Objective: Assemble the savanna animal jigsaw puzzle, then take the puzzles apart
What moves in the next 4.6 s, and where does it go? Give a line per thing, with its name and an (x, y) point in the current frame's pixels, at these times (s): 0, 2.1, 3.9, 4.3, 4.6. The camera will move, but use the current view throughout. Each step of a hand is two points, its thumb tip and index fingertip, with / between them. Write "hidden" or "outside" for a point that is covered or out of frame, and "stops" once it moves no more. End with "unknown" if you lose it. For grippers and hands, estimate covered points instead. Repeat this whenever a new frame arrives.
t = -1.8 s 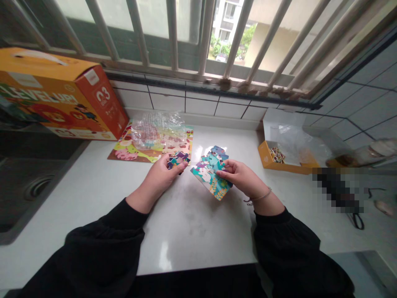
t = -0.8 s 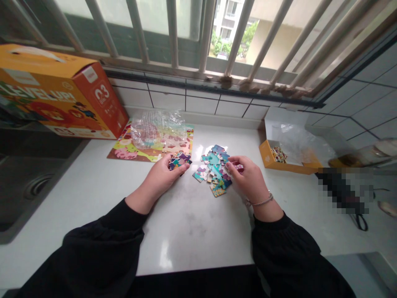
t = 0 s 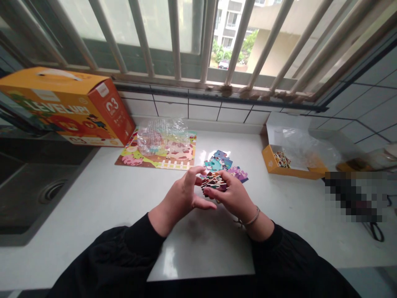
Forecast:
clear plastic bag: (163, 137) (228, 195) (209, 206) (189, 235) (191, 233)
stack of dark, orange-backed puzzle pieces: (213, 182) (217, 179) (182, 199) (169, 209) (170, 209)
bunch of teal and purple puzzle pieces: (223, 166) (223, 166) (223, 166) (227, 171) (233, 169)
left hand: (216, 209)/(204, 170) (210, 205)/(211, 189) (186, 187)/(189, 186) (174, 196)/(177, 199) (176, 196)/(178, 200)
right hand: (203, 190)/(210, 181) (203, 188)/(207, 172) unknown

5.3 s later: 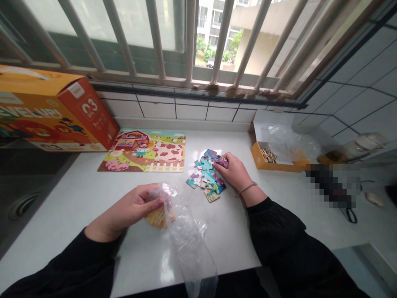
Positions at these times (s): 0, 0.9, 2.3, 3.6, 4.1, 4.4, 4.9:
clear plastic bag: (184, 235) (184, 233) (184, 232) (185, 232) (185, 231) (186, 231) (188, 225)
bunch of teal and purple puzzle pieces: (220, 163) (218, 154) (219, 159) (214, 159) (211, 156) (202, 164) (210, 163)
right hand: (216, 164)/(221, 162) (212, 156)/(219, 152) (215, 164)/(221, 156) (213, 169)/(215, 158) (209, 165)/(211, 154) (199, 175)/(198, 160) (206, 176)/(206, 161)

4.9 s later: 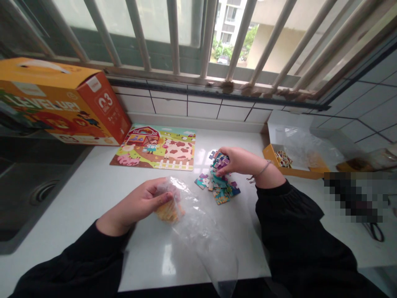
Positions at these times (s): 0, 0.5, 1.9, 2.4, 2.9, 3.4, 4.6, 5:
clear plastic bag: (197, 226) (196, 225) (189, 207) (196, 213) (192, 206) (196, 203) (199, 215) (195, 216)
bunch of teal and purple puzzle pieces: (221, 163) (223, 177) (250, 207) (259, 210) (230, 228) (232, 214) (186, 209) hidden
left hand: (175, 195)/(175, 199) (174, 196)/(177, 193) (170, 182)/(179, 188) (169, 183)/(180, 188) (167, 182)/(179, 186) (166, 180)/(180, 183) (172, 182)/(182, 184) (179, 222)/(189, 187)
right hand: (215, 176)/(215, 161) (220, 190)/(218, 172) (245, 211)/(246, 200) (256, 216)/(254, 209) (227, 243)/(220, 222) (228, 222)/(221, 207) (187, 215)/(176, 206) (170, 209)/(166, 204)

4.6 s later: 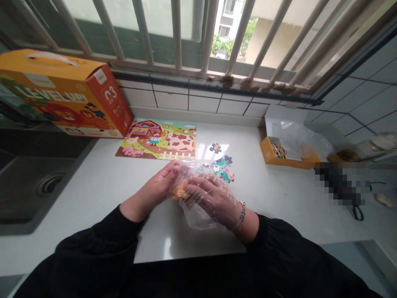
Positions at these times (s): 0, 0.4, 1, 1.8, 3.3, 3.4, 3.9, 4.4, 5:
clear plastic bag: (202, 197) (200, 197) (200, 210) (201, 216) stops
small bunch of teal puzzle pieces: (221, 169) (221, 169) (221, 169) (215, 167) (201, 176) (201, 175) (217, 146) (219, 145) (231, 160)
left hand: (177, 168)/(186, 171) (186, 201)/(192, 174) (187, 207)/(187, 190) (187, 211)/(189, 192) stops
right hand: (192, 197)/(182, 189) (176, 192)/(172, 188) (238, 185)/(232, 184) (213, 176)/(215, 173) (198, 190)/(196, 177) (198, 186)/(198, 176) (211, 152)/(216, 145) (215, 151)/(220, 140) (225, 169)/(229, 161)

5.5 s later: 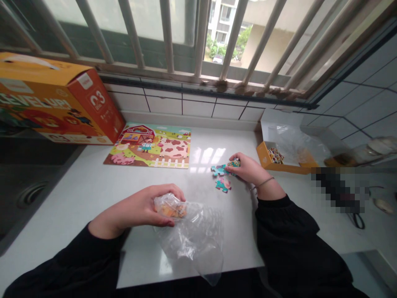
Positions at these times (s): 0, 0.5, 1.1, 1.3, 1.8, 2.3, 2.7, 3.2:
clear plastic bag: (192, 233) (193, 232) (192, 231) (192, 232) (193, 213) (196, 195) (198, 197) (194, 192)
stack of dark, orange-backed puzzle pieces: (171, 209) (171, 208) (171, 209) (171, 209) (172, 204) (175, 197) stops
small bunch of teal puzzle pieces: (233, 164) (238, 162) (223, 169) (223, 169) (227, 179) (226, 185) (241, 214) (241, 187)
left hand: (176, 227)/(181, 205) (177, 227)/(180, 205) (177, 226)/(181, 204) (177, 226)/(181, 204) (182, 210)/(181, 191) (167, 174)/(178, 179) (165, 174)/(179, 179) (162, 172)/(179, 177)
right hand: (225, 166)/(230, 161) (228, 166)/(233, 164) (217, 176)/(219, 166) (216, 175)/(222, 167) (221, 187)/(223, 171) (220, 191)/(224, 183) (232, 227)/(226, 210) (234, 185)/(230, 177)

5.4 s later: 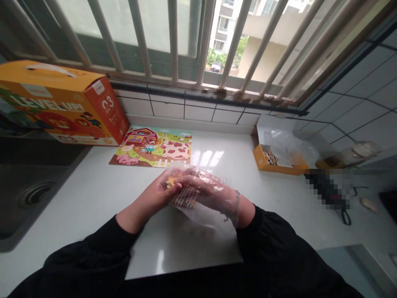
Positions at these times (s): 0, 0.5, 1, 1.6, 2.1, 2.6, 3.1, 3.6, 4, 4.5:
clear plastic bag: (201, 195) (196, 196) (191, 166) (228, 134) (231, 130) (225, 129) stops
farm jigsaw puzzle: (154, 147) (154, 147) (154, 147) (154, 147) (160, 147) (161, 149) (172, 160) (181, 167) (182, 172) (183, 174)
left hand: (183, 184)/(186, 172) (187, 188)/(181, 180) (183, 166)/(184, 165) (181, 167)/(180, 160) (191, 180)/(187, 163) (147, 156)/(136, 150) (143, 154)/(136, 156) (149, 158)/(144, 163) (158, 166)/(147, 160) (154, 168)/(145, 166)
right hand: (182, 193)/(171, 185) (188, 187)/(181, 186) (207, 199)/(210, 168) (232, 134)/(230, 137) (239, 123)/(246, 122) (197, 159)/(200, 146) (210, 156)/(213, 154) (209, 160)/(208, 160) (212, 170)/(212, 169) (215, 166)/(218, 160)

